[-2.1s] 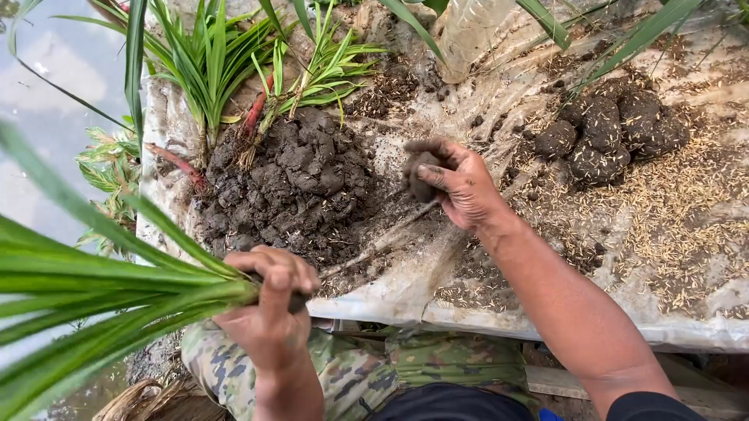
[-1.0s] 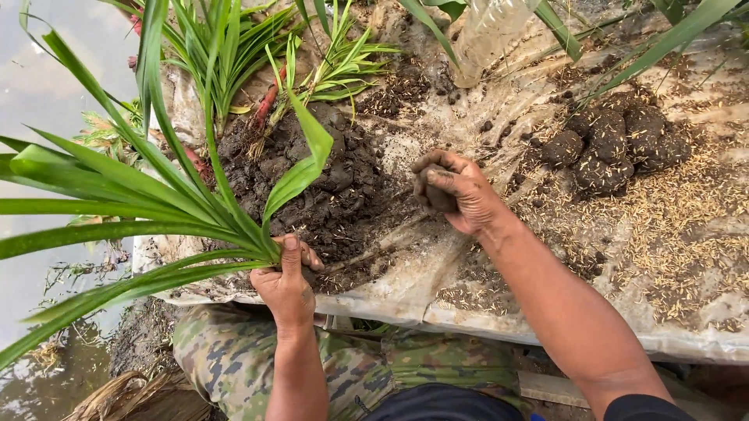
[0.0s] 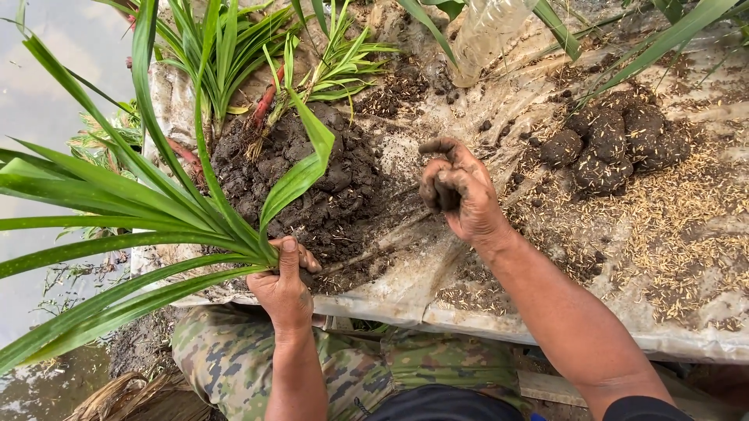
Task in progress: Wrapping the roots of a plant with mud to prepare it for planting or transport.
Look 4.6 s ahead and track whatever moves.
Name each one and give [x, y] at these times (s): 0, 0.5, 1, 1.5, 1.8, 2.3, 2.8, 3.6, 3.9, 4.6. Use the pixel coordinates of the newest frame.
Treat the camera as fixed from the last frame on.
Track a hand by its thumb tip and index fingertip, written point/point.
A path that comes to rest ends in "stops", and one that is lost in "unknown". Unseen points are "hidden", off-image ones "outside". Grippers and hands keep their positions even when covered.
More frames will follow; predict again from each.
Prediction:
long-leaved green plant: [193, 216] [193, 216] [195, 212] [197, 213] [198, 211] [199, 213] [203, 209] stops
ball of dark mud: [446, 193] [446, 188] [443, 181] [440, 193] [437, 196] [440, 188] [444, 186] [437, 199] [410, 181] [438, 198]
left hand: [288, 239]/[297, 246] [290, 239]/[298, 246] [294, 238]/[301, 246] [294, 238]/[302, 250] [297, 238]/[303, 252] [293, 237]/[298, 252] [300, 238]/[306, 248] [300, 239]/[305, 251] [296, 238]/[301, 249] [303, 237]/[307, 248]
right hand: [443, 180]/[427, 148] [449, 177]/[433, 140] [470, 133]/[415, 158] [449, 143]/[425, 181] [430, 151]/[436, 192] [441, 160]/[431, 182] [451, 155]/[443, 180] [424, 161]/[439, 199] [412, 178]/[407, 160] [440, 153]/[444, 199]

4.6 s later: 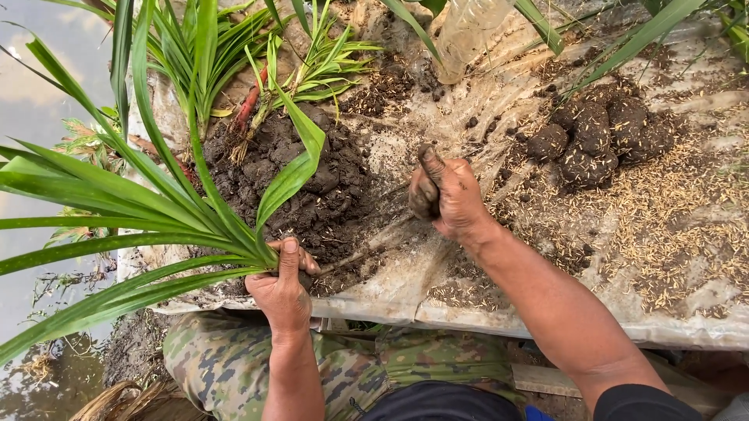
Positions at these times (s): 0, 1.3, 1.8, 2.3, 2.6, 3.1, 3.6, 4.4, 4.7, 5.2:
long-leaved green plant: [193, 215] [193, 215] [197, 213] [193, 215] [192, 217] [200, 200] [211, 186] [248, 168] [254, 169] [246, 168]
ball of dark mud: [426, 196] [412, 198] [420, 198] [414, 202] [413, 201] [375, 205] [343, 236] stops
left hand: [292, 239]/[296, 250] [293, 241]/[300, 255] [294, 240]/[302, 253] [292, 242]/[300, 252] [292, 243]/[298, 252] [284, 237]/[301, 241] [269, 235]/[304, 218] [301, 224]/[324, 219] [303, 226]/[329, 215] [331, 216]/[310, 212]
right hand: [427, 151]/[432, 197] [408, 179]/[402, 176] [413, 155]/[425, 201] [400, 196]/[402, 187] [396, 191]/[398, 190] [377, 229]/[366, 182] [352, 254]/[349, 211] [347, 252]/[346, 212] [345, 252]/[347, 215] [353, 243]/[353, 192]

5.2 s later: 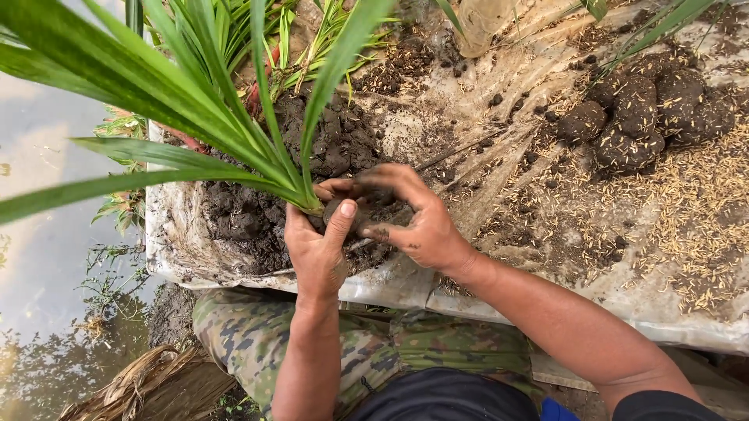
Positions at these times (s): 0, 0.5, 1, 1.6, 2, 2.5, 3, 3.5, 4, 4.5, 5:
long-leaved green plant: [258, 152] [270, 154] [277, 150] [284, 150] [285, 147] [269, 143] [261, 127] [254, 152] [257, 150] [241, 164] [256, 164]
ball of dark mud: [357, 220] [361, 226] [362, 228] [370, 226] [365, 224] [359, 223] [366, 207] [352, 215] [353, 220] [347, 222] [356, 219]
left hand: [343, 201]/[322, 196] [341, 205]/[331, 200] [348, 207]/[339, 201] [357, 211]/[349, 201] [350, 212]/[346, 201] [350, 205]/[343, 171] [341, 189]/[353, 155] [309, 202]/[351, 185] [294, 200]/[353, 193] [295, 221]/[348, 196] [306, 221]/[351, 185]
right hand: [365, 230]/[366, 176] [363, 247]/[354, 197] [355, 256]/[353, 201] [354, 251]/[358, 200] [355, 252]/[350, 197] [355, 250]/[345, 187] [360, 238]/[363, 170] [357, 241]/[358, 195] [360, 244]/[356, 198] [366, 222]/[355, 202] [362, 237]/[357, 198]

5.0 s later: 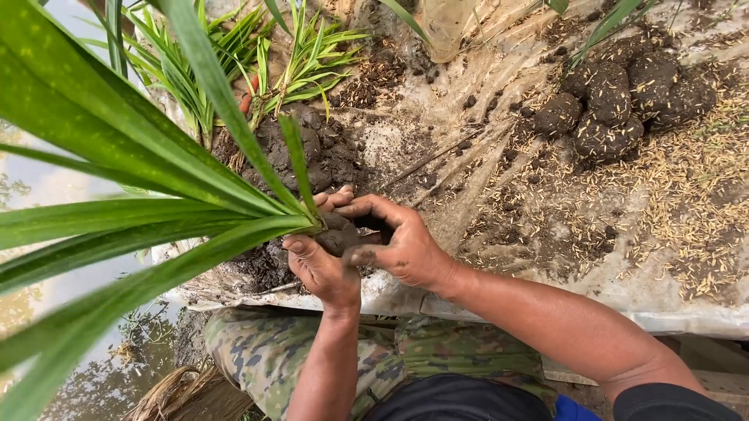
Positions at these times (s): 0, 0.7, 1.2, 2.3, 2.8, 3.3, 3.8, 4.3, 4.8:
long-leaved green plant: [234, 191] [257, 167] [244, 156] [259, 150] [271, 148] [310, 152] [311, 142] [285, 122] [278, 121]
ball of dark mud: [337, 234] [344, 232] [333, 223] [343, 224] [351, 229] [355, 229] [358, 228] [344, 211] [336, 214]
left hand: [285, 241]/[329, 202] [299, 224]/[332, 203] [291, 225]/[323, 184] [322, 219]/[332, 190] [324, 220]/[333, 192] [336, 224]/[326, 197] [330, 220]/[327, 188] [305, 222]/[303, 188] [306, 208]/[318, 183]
right hand: [343, 251]/[339, 213] [350, 229]/[346, 209] [348, 236]/[341, 195] [354, 223]/[344, 210] [357, 221]/[351, 209] [363, 222]/[368, 206] [370, 214]/[356, 203] [361, 231]/[350, 186] [356, 229]/[344, 202]

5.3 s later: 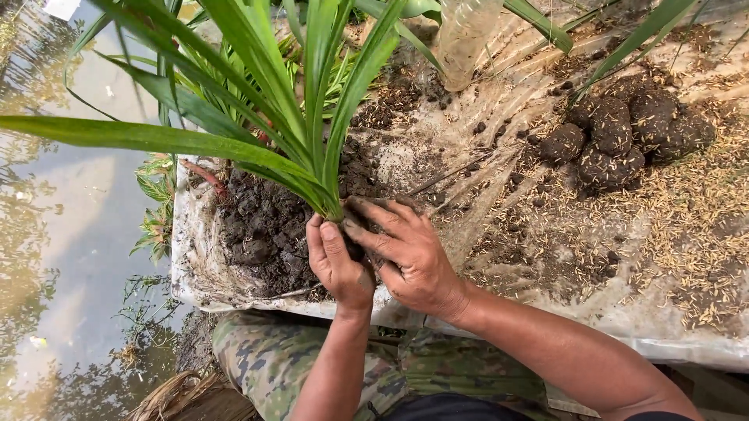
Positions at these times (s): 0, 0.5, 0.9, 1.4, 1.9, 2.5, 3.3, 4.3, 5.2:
long-leaved green plant: [298, 150] [331, 142] [319, 145] [345, 146] [342, 143] [324, 145] [332, 151] stops
ball of dark mud: [352, 240] [359, 241] [349, 233] [375, 244] [368, 241] [348, 238] [358, 245] [354, 243] [356, 249]
left hand: [322, 233]/[326, 210] [330, 229]/[337, 212] [329, 230]/[329, 203] [352, 230]/[354, 213] [349, 226]/[354, 210] [318, 227]/[332, 212] [336, 231]/[335, 225] stops
right hand: [365, 244]/[338, 225] [383, 231]/[368, 207] [359, 245]/[350, 227] [371, 222]/[370, 216] [372, 248]/[361, 217] [358, 234]/[349, 198] [359, 238]/[354, 212] [373, 237]/[358, 230] [371, 238]/[344, 230]

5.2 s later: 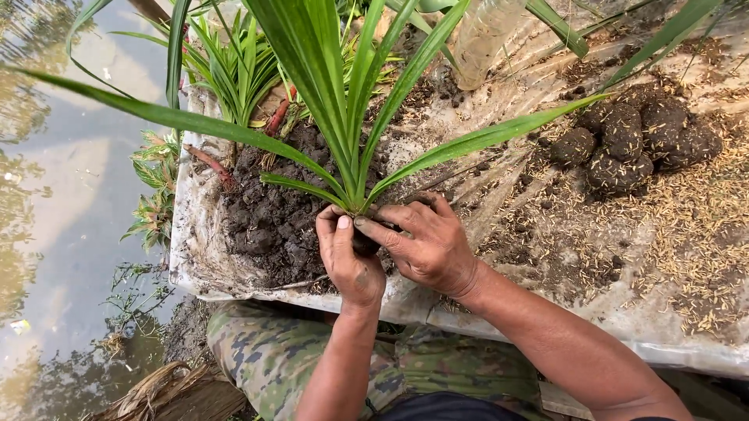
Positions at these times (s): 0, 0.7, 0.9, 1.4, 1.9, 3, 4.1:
long-leaved green plant: [342, 140] [334, 147] [337, 147] [338, 141] [316, 129] [330, 138] [296, 138]
ball of dark mud: [364, 242] [359, 244] [361, 245] [362, 239] [367, 220] [362, 230] [357, 221]
left hand: [340, 221]/[341, 213] [330, 224]/[335, 211] [334, 225]/[340, 213] [335, 223]/[341, 205] [361, 222]/[334, 185] [332, 226]/[347, 195] [339, 211]/[343, 179]
right hand: [381, 232]/[355, 222] [371, 232]/[356, 210] [373, 238]/[362, 217] [376, 229]/[362, 207] [389, 220]/[379, 195] [379, 229]/[366, 215] [375, 241]/[372, 203]

